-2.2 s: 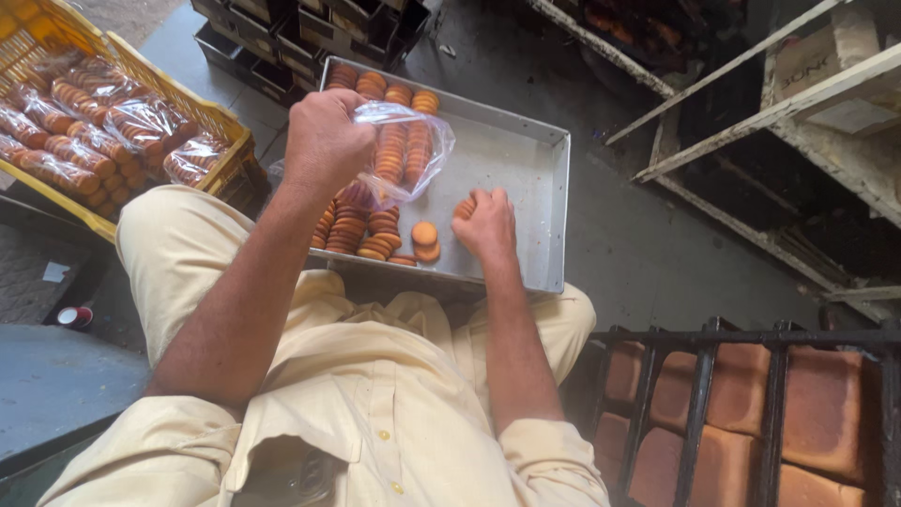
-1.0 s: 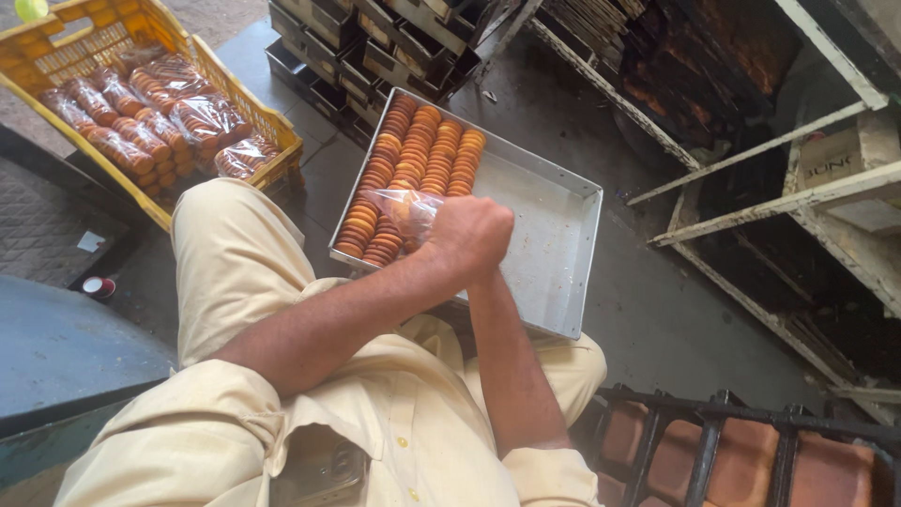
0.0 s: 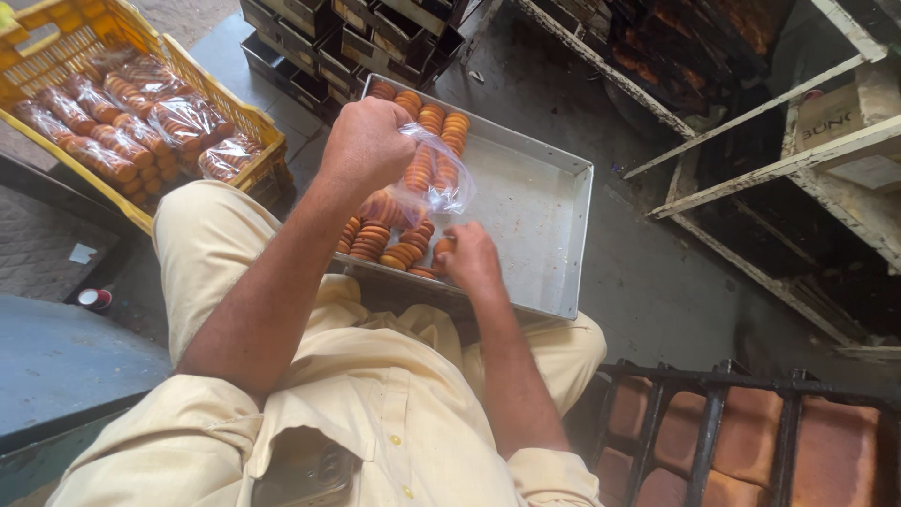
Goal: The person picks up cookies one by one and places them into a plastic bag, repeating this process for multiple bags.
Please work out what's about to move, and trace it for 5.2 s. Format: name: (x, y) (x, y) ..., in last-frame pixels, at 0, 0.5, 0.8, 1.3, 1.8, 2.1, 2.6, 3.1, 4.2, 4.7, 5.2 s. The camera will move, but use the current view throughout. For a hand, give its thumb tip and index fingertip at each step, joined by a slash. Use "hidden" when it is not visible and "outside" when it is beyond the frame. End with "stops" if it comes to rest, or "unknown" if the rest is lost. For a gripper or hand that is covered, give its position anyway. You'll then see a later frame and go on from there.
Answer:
clear plastic bag: (422, 180) (382, 195) (379, 180) (412, 187) (420, 153) (419, 153) (416, 153) (409, 141) (443, 155) (428, 164) (425, 172)
stack of round cookies: (412, 242) (412, 242) (412, 242) (412, 242) (412, 242) (417, 238) (416, 241) (486, 230) (504, 236) (494, 239) (461, 163)
left hand: (401, 144)/(411, 130) (449, 180)/(447, 174) (458, 190)/(455, 185) (468, 182)/(471, 161) (384, 117)/(398, 105) (385, 116)/(398, 102) (378, 124)/(394, 109) (370, 112)/(383, 98) (410, 128)/(415, 110) (389, 136)/(406, 117) (416, 138)/(425, 123)
right hand: (444, 253)/(445, 232) (421, 187)/(419, 172) (428, 188)/(420, 172) (432, 183)/(411, 165) (451, 227)/(456, 204) (400, 264)/(421, 216) (415, 255)/(421, 219) (487, 240)/(498, 212) (513, 226)/(514, 210) (486, 247)/(503, 230) (451, 178)/(460, 146)

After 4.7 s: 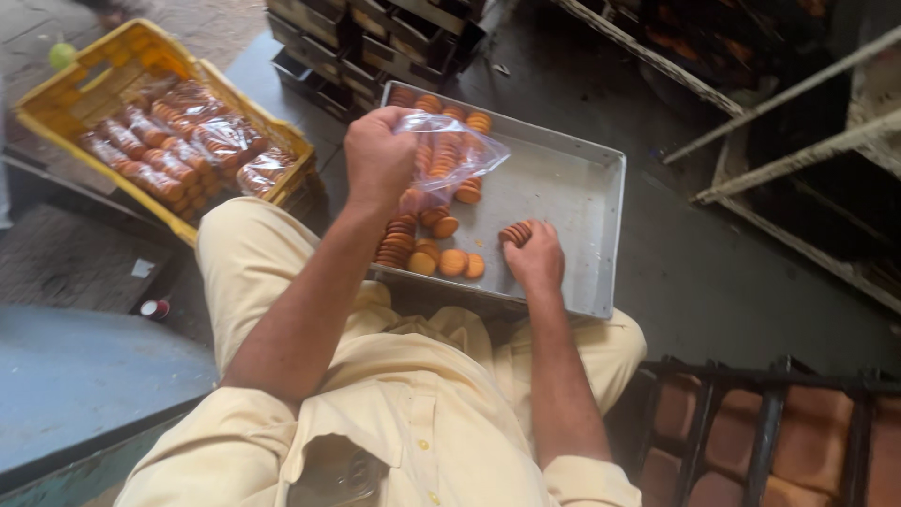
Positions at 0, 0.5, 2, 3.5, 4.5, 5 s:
clear plastic bag: (445, 162) (442, 171) (418, 156) (428, 168) stops
stack of round cookies: (517, 234) (466, 158) hidden hidden hidden hidden
stack of round cookies: (452, 262) (452, 262) (452, 258) (450, 261) (483, 240) (489, 250)
left hand: (405, 137)/(421, 117) (431, 137)/(439, 122) (393, 122)/(400, 113) (398, 134)/(408, 121) stops
right hand: (510, 242)/(527, 224) (467, 175)/(475, 141) (452, 250)/(480, 247) (443, 266)/(461, 254) (475, 247)/(487, 214) (484, 260)/(494, 232)

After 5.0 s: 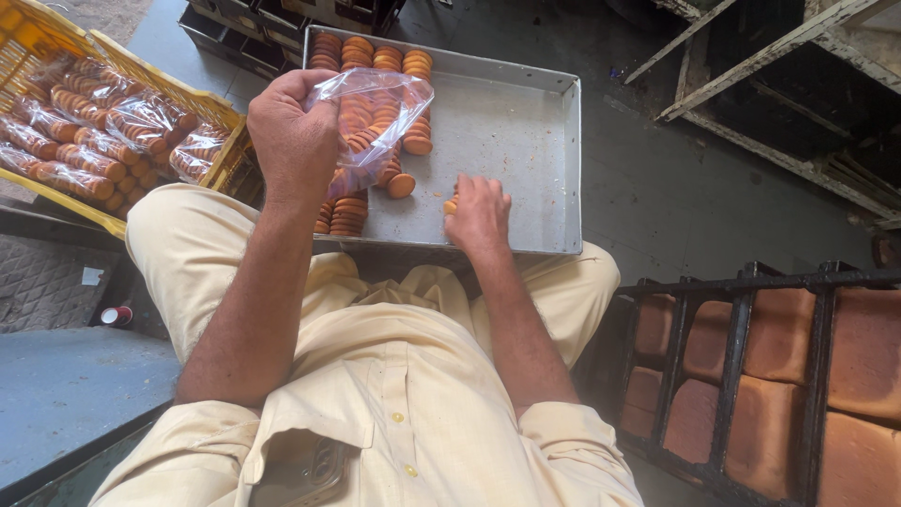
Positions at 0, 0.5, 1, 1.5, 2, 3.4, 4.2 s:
clear plastic bag: (370, 127) (372, 124) (372, 130) (372, 166) (373, 178) (380, 183) (416, 189)
stack of round cookies: (455, 204) (453, 196) (460, 164) (380, 131) hidden hidden hidden
left hand: (331, 92)/(338, 75) (331, 88)/(339, 76) (338, 89)/(345, 78) (366, 97)/(368, 92) (376, 95)/(378, 88) (403, 117)/(407, 110) (408, 180)/(391, 113)
right hand: (453, 215)/(459, 184) (443, 212)/(459, 165) (450, 183)/(474, 138) (367, 152)/(370, 147) (380, 147)/(374, 130) (390, 174)/(384, 169) (434, 177)/(421, 162)

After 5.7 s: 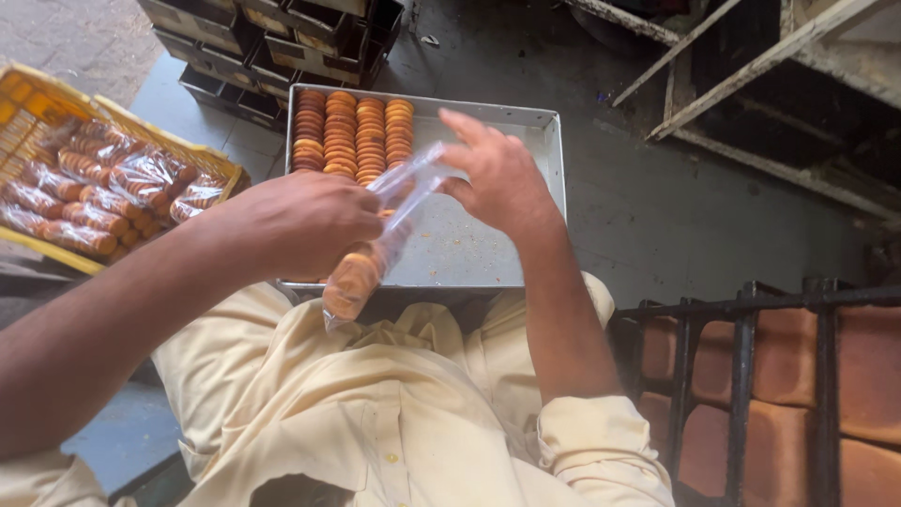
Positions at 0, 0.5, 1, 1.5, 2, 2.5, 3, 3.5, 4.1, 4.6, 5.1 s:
clear plastic bag: (377, 239) (347, 177) (357, 182) (396, 160) (421, 172) (420, 205) (418, 216) (393, 200) (353, 188) (371, 199) (370, 228)
stack of round cookies: hidden (395, 180) (403, 179) (451, 199) (513, 172) (446, 158) (427, 175) hidden hidden hidden hidden
stack of round cookies: hidden (390, 203) (390, 203) (390, 203) hidden hidden hidden hidden (383, 206) (467, 130) (389, 167)
left hand: (344, 254)/(368, 244) (308, 212)/(324, 211) (326, 199)/(337, 201) (379, 167)/(391, 164) (405, 183)/(418, 176) (404, 207)/(419, 203) (411, 214)/(421, 210) (377, 194)/(390, 190) (327, 200)/(330, 184) (348, 202)/(370, 194) (371, 209)/(390, 198)
right hand: (437, 185)/(431, 160) (399, 200)/(395, 153) (404, 195)/(410, 152) (443, 212)/(456, 175) (524, 165)/(526, 149) (456, 155)/(448, 139) (434, 187)/(454, 166) (432, 104)/(436, 100) (384, 223)/(385, 199) (442, 138)/(471, 108) (379, 196)/(375, 179)

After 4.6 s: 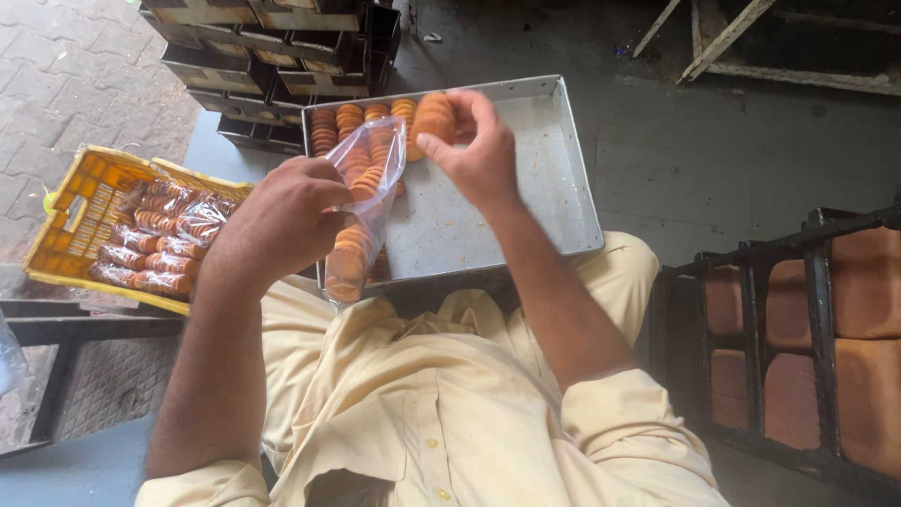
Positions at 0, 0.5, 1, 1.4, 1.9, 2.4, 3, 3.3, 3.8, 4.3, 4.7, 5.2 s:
clear plastic bag: (360, 211) (368, 239) (356, 248) (370, 222) (362, 222) (366, 239) (374, 254) (348, 241) (341, 266) (347, 262) (401, 251) (462, 209)
stack of round cookies: (434, 124) (371, 177) hidden hidden hidden hidden hidden hidden hidden hidden hidden hidden
short stack of round cookies: hidden hidden hidden hidden (417, 179) (389, 202) hidden hidden hidden hidden hidden hidden
left hand: (339, 218)/(358, 207) (361, 220)/(377, 206) (353, 216)/(363, 203) (346, 214)/(354, 204) (347, 222)/(352, 209) (365, 231)/(377, 220) (367, 239)/(373, 229) (343, 251)/(336, 235) (322, 252)/(311, 250) (320, 244)/(319, 231) (401, 230)/(395, 211) (432, 224)/(455, 188)
right hand: (421, 137)/(443, 101) (372, 206)/(368, 192) (370, 206)/(358, 200) (395, 115)/(398, 117) (409, 166)/(412, 160) (394, 198)/(389, 187) (398, 206)/(403, 199) (394, 245)/(407, 202) (368, 241)/(366, 233) (367, 242)/(367, 229) (399, 212)/(396, 208) (477, 191)/(468, 184)

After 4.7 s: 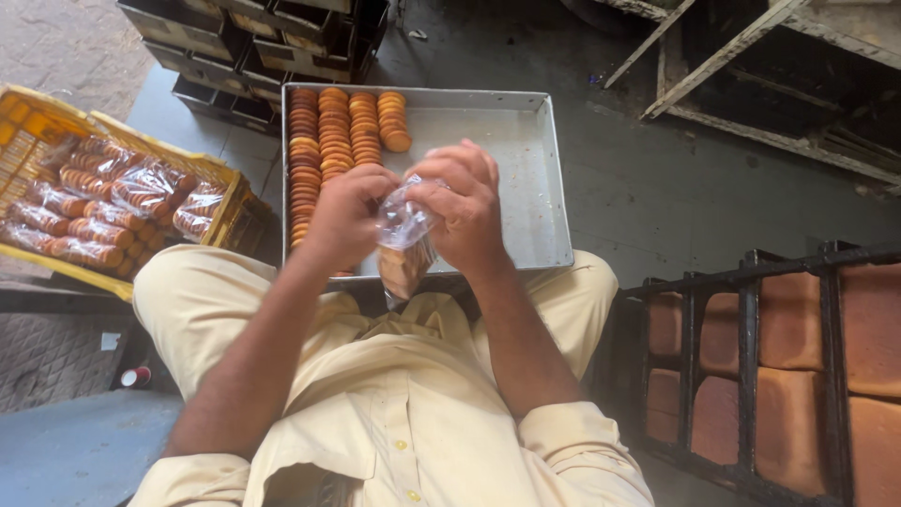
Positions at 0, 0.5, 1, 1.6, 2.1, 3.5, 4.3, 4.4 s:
clear plastic bag: (404, 239) (469, 209) (469, 207) (435, 164) (432, 217) (387, 208) (406, 215) (403, 219)
left hand: (405, 219)/(403, 198) (440, 218)/(470, 187) (431, 198)/(422, 202) (430, 161)/(428, 162) (418, 201)/(403, 200) (365, 187)/(360, 190) (390, 194)/(378, 193) (385, 202)/(386, 184)
right hand: (412, 200)/(411, 196) (483, 193)/(478, 185) (519, 169)/(506, 169) (439, 206)/(432, 193) (444, 170)/(443, 189) (403, 202)/(409, 191) (426, 201)/(430, 200) (425, 200)/(435, 201)

